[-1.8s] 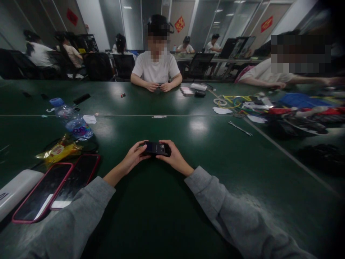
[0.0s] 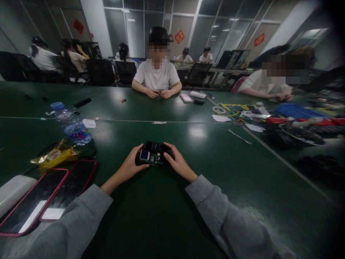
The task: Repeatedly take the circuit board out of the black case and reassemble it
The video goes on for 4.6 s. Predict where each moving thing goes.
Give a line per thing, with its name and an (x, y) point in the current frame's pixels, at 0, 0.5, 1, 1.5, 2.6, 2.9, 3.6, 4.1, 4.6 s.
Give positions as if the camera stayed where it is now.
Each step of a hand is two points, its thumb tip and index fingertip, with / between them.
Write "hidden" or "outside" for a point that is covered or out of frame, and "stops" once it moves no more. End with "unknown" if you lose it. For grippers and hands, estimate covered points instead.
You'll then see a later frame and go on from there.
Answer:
black plastic case: (158, 148) (156, 148) (155, 149) (156, 149) (154, 143) (159, 148) (154, 155) (153, 156) (153, 159)
left hand: (148, 165)/(144, 144) (148, 166)/(144, 144) (148, 165)/(144, 143) (147, 164)/(144, 144) (149, 163)/(139, 139) (153, 168)/(144, 145) (148, 164)/(143, 147) (149, 163)/(143, 149) (151, 166)/(148, 151)
right hand: (165, 154)/(164, 143) (158, 168)/(162, 143) (161, 165)/(160, 144) (160, 164)/(162, 143) (158, 165)/(169, 137) (162, 169)/(174, 141) (162, 168)/(165, 147) (161, 164)/(161, 150) (162, 165)/(160, 152)

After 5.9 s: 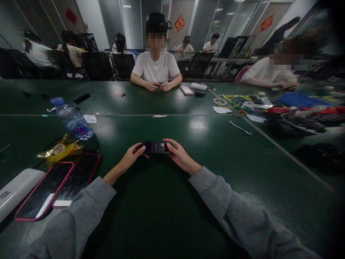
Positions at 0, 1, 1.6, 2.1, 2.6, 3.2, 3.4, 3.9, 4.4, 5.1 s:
right hand: (167, 145)/(164, 141) (167, 148)/(163, 141) (167, 147)/(163, 141) (166, 147)/(163, 141) (167, 146)/(163, 140) (164, 147)/(161, 143) (162, 151)/(160, 141) (158, 157)/(158, 144) stops

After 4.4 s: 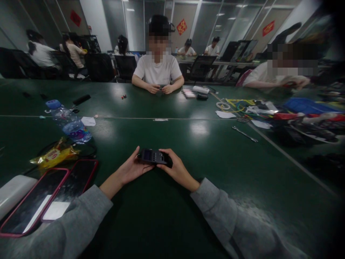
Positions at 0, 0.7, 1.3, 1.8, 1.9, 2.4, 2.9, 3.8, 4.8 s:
black plastic case: (155, 157) (154, 157) (155, 157) (154, 157) (155, 156) (155, 157) (155, 157) (156, 156) (177, 140)
left hand: (142, 147)/(153, 151) (145, 156)/(151, 151) (144, 151)/(151, 151) (142, 148)/(152, 151) (142, 149)/(152, 152) (142, 149)/(152, 152) (144, 154)/(150, 151) (142, 148)/(151, 151) (142, 153)/(149, 151)
right hand: (159, 165)/(160, 151) (159, 165)/(159, 151) (159, 164)/(159, 150) (159, 164)/(159, 150) (159, 164)/(159, 150) (159, 165)/(159, 151) (159, 165)/(158, 151) (159, 164)/(159, 150) (179, 146)/(184, 140)

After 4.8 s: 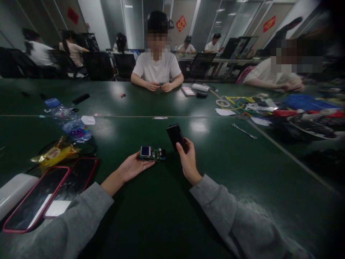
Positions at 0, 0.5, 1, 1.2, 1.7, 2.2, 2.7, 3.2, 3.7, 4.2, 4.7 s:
black plastic case: (177, 138) (169, 143) (165, 145) (165, 145) (160, 150) (159, 153) (158, 155) (155, 156) (152, 153) stops
right hand: (179, 144)/(184, 138) (170, 149)/(175, 138) (166, 152)/(170, 140) (167, 151)/(171, 139) (164, 157)/(167, 143) (163, 162)/(165, 146) (162, 163)/(163, 147) (159, 165)/(158, 150) (164, 155)/(161, 147) (166, 153)/(163, 144) (166, 152)/(163, 145)

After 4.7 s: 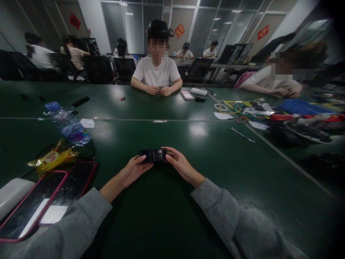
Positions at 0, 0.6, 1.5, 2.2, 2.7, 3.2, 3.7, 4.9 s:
left hand: (147, 156)/(149, 152) (144, 156)/(149, 151) (143, 153)/(150, 151) (141, 151)/(150, 152) (143, 155)/(149, 152) stops
right hand: (166, 156)/(163, 148) (164, 158)/(161, 151) (157, 170)/(157, 151) (157, 167)/(157, 152) (157, 167)/(159, 148) (162, 160)/(159, 149) (165, 156)/(161, 149) (166, 155)/(162, 150)

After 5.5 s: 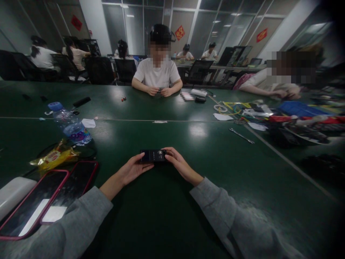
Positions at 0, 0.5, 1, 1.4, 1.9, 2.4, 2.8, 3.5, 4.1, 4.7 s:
black plastic case: (154, 155) (155, 157) (156, 157) (155, 156) (155, 156) (155, 157) (155, 156) (158, 155) (170, 144) (167, 148)
right hand: (166, 155)/(163, 150) (160, 166)/(160, 150) (160, 165)/(160, 151) (160, 165)/(160, 151) (160, 165)/(160, 151) (160, 165)/(160, 151) (160, 165)/(160, 149) (161, 164)/(163, 150) (171, 150)/(176, 141) (169, 154)/(172, 143)

